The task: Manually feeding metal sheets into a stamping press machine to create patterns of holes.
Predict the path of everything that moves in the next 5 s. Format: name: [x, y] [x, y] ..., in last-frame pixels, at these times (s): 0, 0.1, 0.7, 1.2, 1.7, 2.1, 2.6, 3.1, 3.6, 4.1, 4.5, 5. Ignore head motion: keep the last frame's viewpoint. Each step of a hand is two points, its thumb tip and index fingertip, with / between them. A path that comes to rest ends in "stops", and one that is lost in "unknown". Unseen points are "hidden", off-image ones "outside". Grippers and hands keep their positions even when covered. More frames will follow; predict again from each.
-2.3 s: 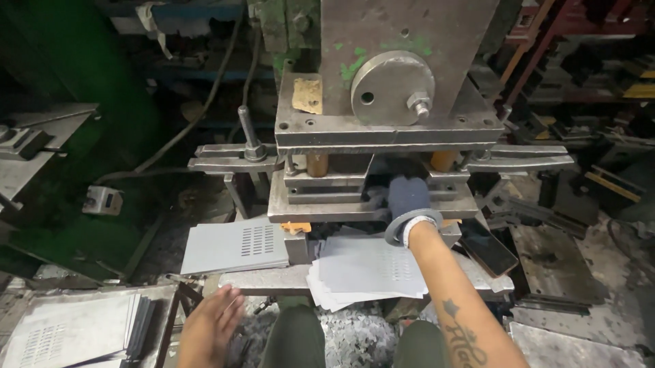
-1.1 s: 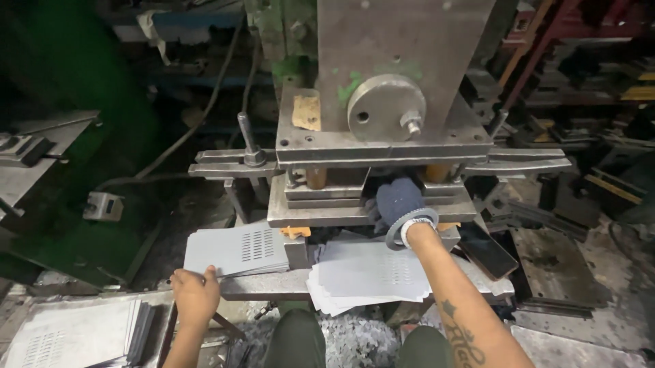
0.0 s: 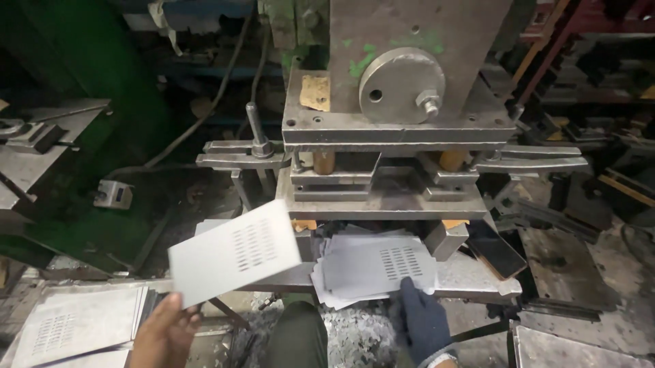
grey slotted metal sheet: [235, 254] [276, 244] [396, 165] [394, 163] [393, 163] [392, 166] [394, 163] [389, 246] [372, 263] stops
grey slotted metal sheet: [210, 227] [210, 227] [210, 227] [210, 227] [241, 238] [239, 238] [244, 236] [237, 237] [215, 260] [387, 199] [398, 159] [397, 161]
left hand: [173, 295]/[187, 289] [206, 276]/[220, 272] [302, 224]/[315, 219] [196, 254]/[202, 249] [209, 252]/[194, 264] [201, 256]/[201, 265] [188, 259]/[192, 260] [187, 260]/[178, 263] [163, 300]/[176, 295] [314, 216]/[326, 214] [289, 274]/[301, 270] [270, 298]/[278, 294]
right hand: [408, 281]/[394, 298] [407, 282]/[394, 303] [381, 182]/[375, 193] [396, 177]/[396, 185] [391, 180]/[393, 190] [388, 182]/[392, 192] [398, 168]/[394, 163] [416, 265]/[396, 287] [397, 291]/[388, 305] [372, 227]/[365, 227] [388, 182]/[391, 188] [389, 185]/[392, 190]

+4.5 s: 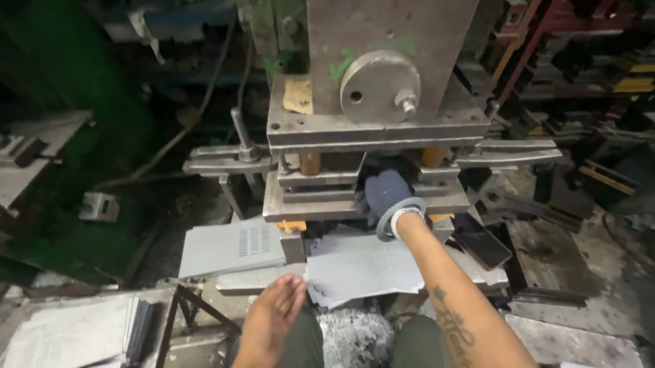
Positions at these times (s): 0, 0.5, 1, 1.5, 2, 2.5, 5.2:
grey slotted metal sheet: [383, 165] [383, 166] [382, 167] [390, 174] [378, 165] [344, 268] [344, 268]
left hand: [279, 283]/[292, 278] [262, 309]/[270, 304] [276, 313]/[283, 310] [269, 321]/[275, 317] [256, 334]/[263, 330] [286, 325]/[293, 320] [187, 261]/[177, 271]
right hand: [374, 187]/[377, 193] [375, 190]/[379, 195] [373, 189]/[377, 196] [377, 188]/[377, 198] [374, 188]/[366, 201] [386, 288]/[377, 301] [457, 347]/[463, 331]

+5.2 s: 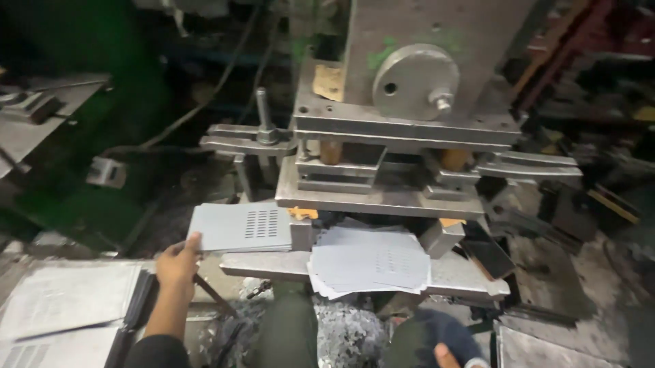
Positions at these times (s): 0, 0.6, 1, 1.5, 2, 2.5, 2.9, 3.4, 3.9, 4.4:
grey slotted metal sheet: [239, 227] [228, 234] [205, 250] [245, 235] [394, 200] [407, 161] [410, 159] [418, 162] stops
left hand: [196, 236]/[184, 244] [175, 265]/[182, 267] [151, 288]/[157, 291] [182, 272]/[198, 268] [332, 205]/[343, 210] [319, 269]/[331, 270] [291, 324]/[298, 325] [308, 318]/[313, 317] [349, 259]/[337, 218] [347, 278]/[355, 273]
right hand: [454, 349]/[461, 335] [504, 265]/[511, 264] [495, 267]/[503, 264] [486, 306]/[483, 299] [384, 261]/[390, 245] [393, 182]/[410, 189] [391, 182]/[403, 187] [388, 210]/[388, 203] [360, 272]/[350, 265] [355, 252]/[340, 219]

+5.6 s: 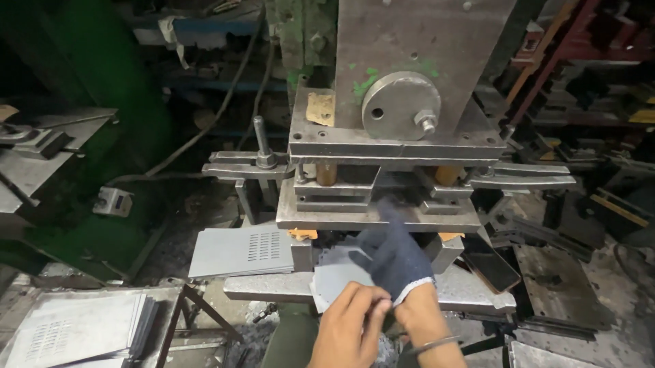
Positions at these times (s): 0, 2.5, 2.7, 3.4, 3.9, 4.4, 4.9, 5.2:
grey slotted metal sheet: [399, 181] [385, 213] [382, 260] [366, 279] stops
grey slotted metal sheet: [241, 251] [241, 251] [241, 251] [230, 268] [260, 253] [398, 179] stops
left hand: [386, 305]/[383, 295] [310, 344]/[310, 340] [230, 273]/[224, 269] [190, 295]/[187, 300] [211, 284]/[225, 281] [322, 218]/[339, 221] [243, 317]/[253, 317] [193, 285]/[193, 290]
right hand: [394, 220]/[365, 227] [396, 243]/[387, 235] [402, 294]/[390, 285] [375, 347]/[366, 344] [372, 339]/[362, 339] [385, 202]/[382, 203] [387, 199]/[391, 204] [386, 196]/[388, 204]

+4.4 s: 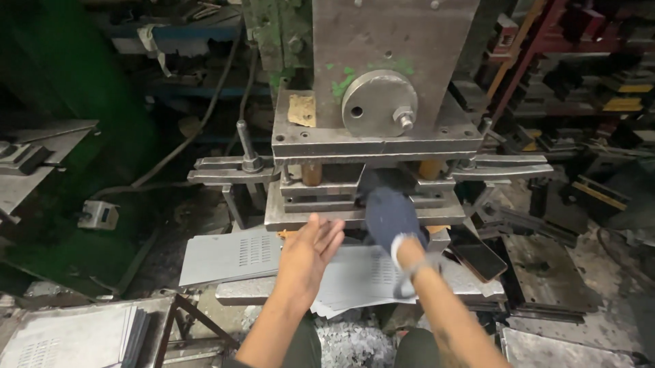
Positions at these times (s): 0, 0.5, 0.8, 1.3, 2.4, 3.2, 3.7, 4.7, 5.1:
grey slotted metal sheet: [384, 179] [381, 179] [380, 181] [383, 188] [378, 274] [357, 279] [357, 279] [357, 279] hidden
grey slotted metal sheet: [230, 258] [230, 258] [230, 258] [235, 260] [299, 268] [381, 174] [384, 183] [366, 224] [374, 276]
grey slotted metal sheet: hidden hidden hidden hidden [224, 257] [224, 257] [235, 263] [196, 291] [288, 260]
left hand: [311, 221]/[328, 223] [238, 324]/[248, 324] [185, 295]/[186, 300] [179, 279]/[180, 286] [221, 277]/[233, 278] [270, 251]/[282, 246] [191, 280]/[179, 280] [136, 334]/[142, 338] [215, 285]/[223, 285]
right hand: [374, 202]/[371, 203] [376, 199]/[380, 204] [375, 196]/[377, 204] [378, 197]/[381, 205] [388, 295]/[381, 298] [375, 194]/[378, 201] [378, 198]/[382, 208] [380, 253]/[371, 253] [395, 299]/[381, 307]

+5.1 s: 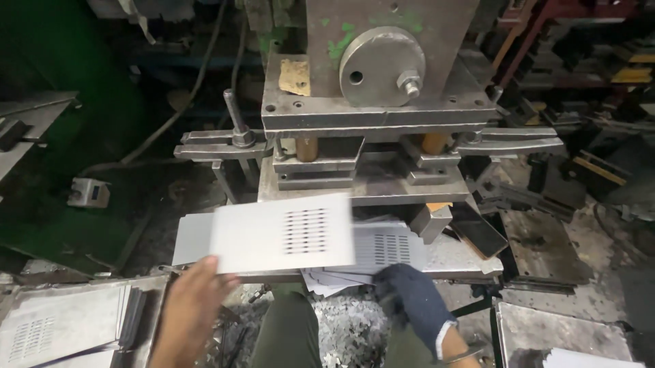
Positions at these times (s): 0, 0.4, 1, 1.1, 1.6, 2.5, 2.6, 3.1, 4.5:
grey slotted metal sheet: [372, 248] [360, 255] [360, 255] [360, 255] [360, 255] [360, 255] [360, 255] [360, 255] hidden
grey slotted metal sheet: [283, 233] [392, 185] [397, 190] [379, 200] [387, 163] [390, 152] [390, 150] [387, 156] [354, 249]
grey slotted metal sheet: [194, 239] [194, 239] [194, 239] [194, 239] [194, 239] [194, 239] [194, 239] [237, 232] [382, 184]
left hand: [210, 257]/[219, 257] [311, 187]/[325, 189] [249, 273]/[262, 269] [245, 281]/[256, 278] [244, 296]/[254, 294] [268, 298]/[275, 294] [266, 296]/[273, 293] [187, 259]/[177, 265] [309, 197]/[321, 202]
right hand: [393, 271]/[379, 278] [374, 200]/[366, 200] [418, 196]/[400, 196] [416, 195]/[397, 198] [381, 177]/[374, 184] [385, 167]/[387, 175] [385, 166]/[388, 174] [391, 173]/[388, 169] [372, 210]/[360, 215]

